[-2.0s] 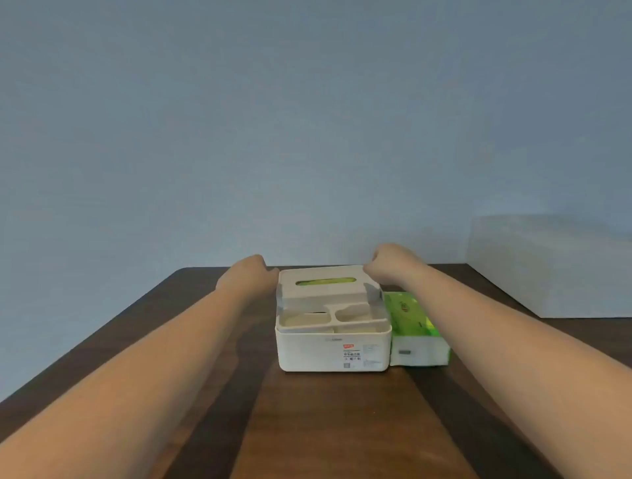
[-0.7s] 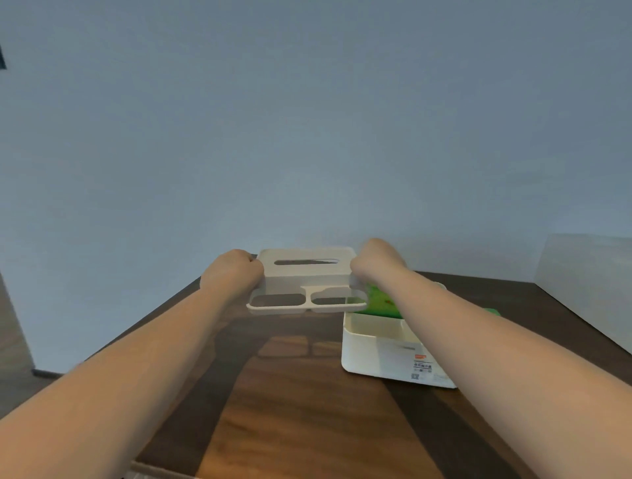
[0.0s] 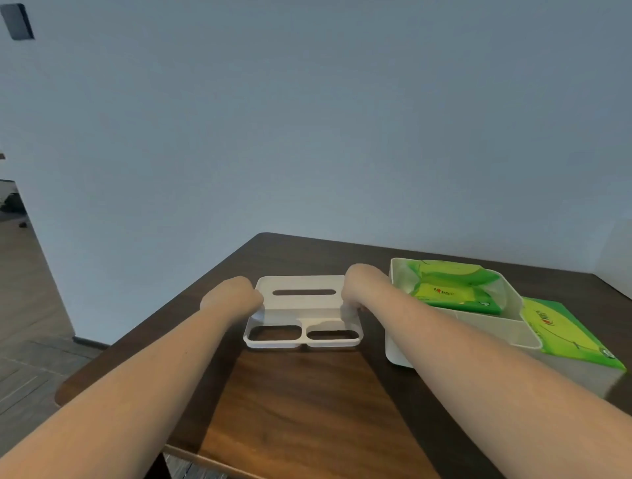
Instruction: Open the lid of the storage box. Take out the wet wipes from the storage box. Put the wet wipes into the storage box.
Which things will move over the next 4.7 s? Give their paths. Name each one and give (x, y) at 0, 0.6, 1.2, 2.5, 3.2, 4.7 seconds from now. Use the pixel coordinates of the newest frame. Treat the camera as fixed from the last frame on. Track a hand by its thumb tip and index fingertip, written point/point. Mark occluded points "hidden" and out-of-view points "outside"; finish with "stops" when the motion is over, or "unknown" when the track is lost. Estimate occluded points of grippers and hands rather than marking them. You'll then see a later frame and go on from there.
thin green wet wipes pack: (453, 286) (453, 286) (468, 287) (389, 230) (381, 268) (405, 257)
thick green wet wipes pack: (570, 341) (570, 341) (570, 341) (573, 333) (491, 232) (480, 282)
left hand: (246, 296)/(246, 308) (280, 270)/(274, 276) (430, 273)/(420, 252) (343, 233)/(345, 235) (360, 257)/(350, 251) (252, 298)/(248, 304)
right hand: (354, 304)/(362, 303) (368, 272)/(364, 277) (526, 279)/(527, 275) (518, 317)/(541, 282) (459, 238)/(465, 184) (358, 287)/(351, 283)

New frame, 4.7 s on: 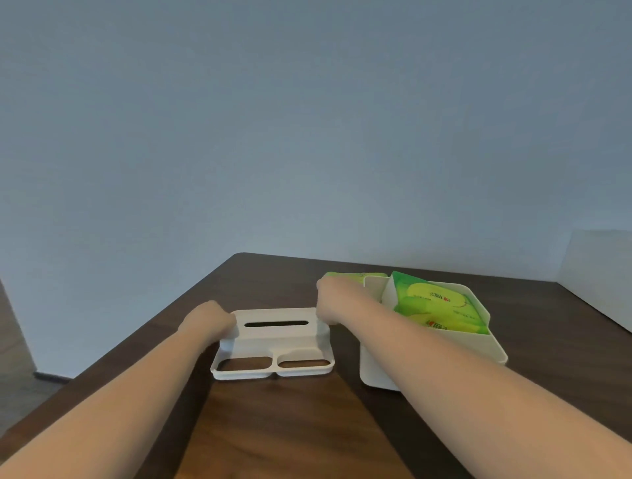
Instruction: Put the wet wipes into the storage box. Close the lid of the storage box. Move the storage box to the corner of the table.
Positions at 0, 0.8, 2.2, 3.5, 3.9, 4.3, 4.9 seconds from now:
white slotted box lid: (275, 342) (309, 290) (472, 317) (454, 311) (469, 320) (483, 332) (483, 336)
white storage box: (434, 344) (434, 344) (434, 344) (434, 344) (434, 344) (434, 344) (432, 370)
left hand: (224, 323)/(220, 330) (244, 289)/(248, 286) (357, 292)/(360, 287) (352, 290)/(353, 298) (379, 276)/(369, 308) (368, 309)/(358, 336) (370, 324)/(359, 343)
right hand: (332, 306)/(326, 303) (355, 270)/(358, 274) (480, 309)/(484, 314) (476, 303)/(474, 308) (467, 277)/(477, 316) (478, 344)/(490, 354) (499, 353)/(503, 376)

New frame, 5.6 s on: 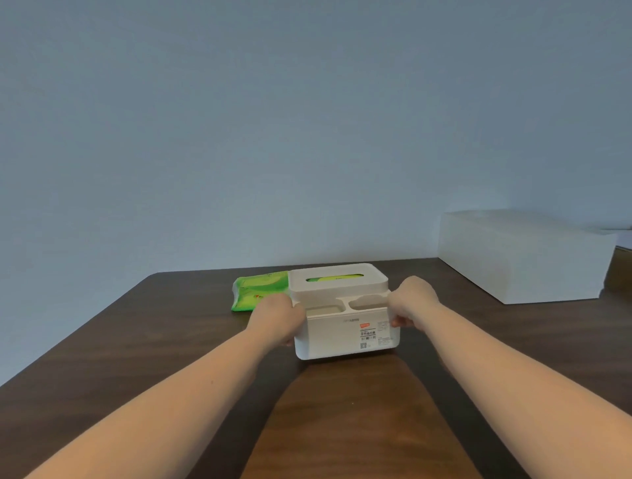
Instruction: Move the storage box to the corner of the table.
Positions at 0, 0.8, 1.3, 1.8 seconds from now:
white slotted box lid: (339, 288) (413, 247) (419, 242) (420, 242)
white storage box: (347, 330) (419, 276) (424, 268) (426, 267)
thick green wet wipes pack: (335, 278) (408, 239) (415, 236) (416, 235)
left hand: (292, 308)/(290, 332) (380, 260)/(384, 269) (388, 257)/(393, 263) (394, 249)/(396, 260)
right hand: (397, 314)/(396, 312) (455, 268)/(452, 266) (458, 252)/(457, 254) (460, 249)/(458, 253)

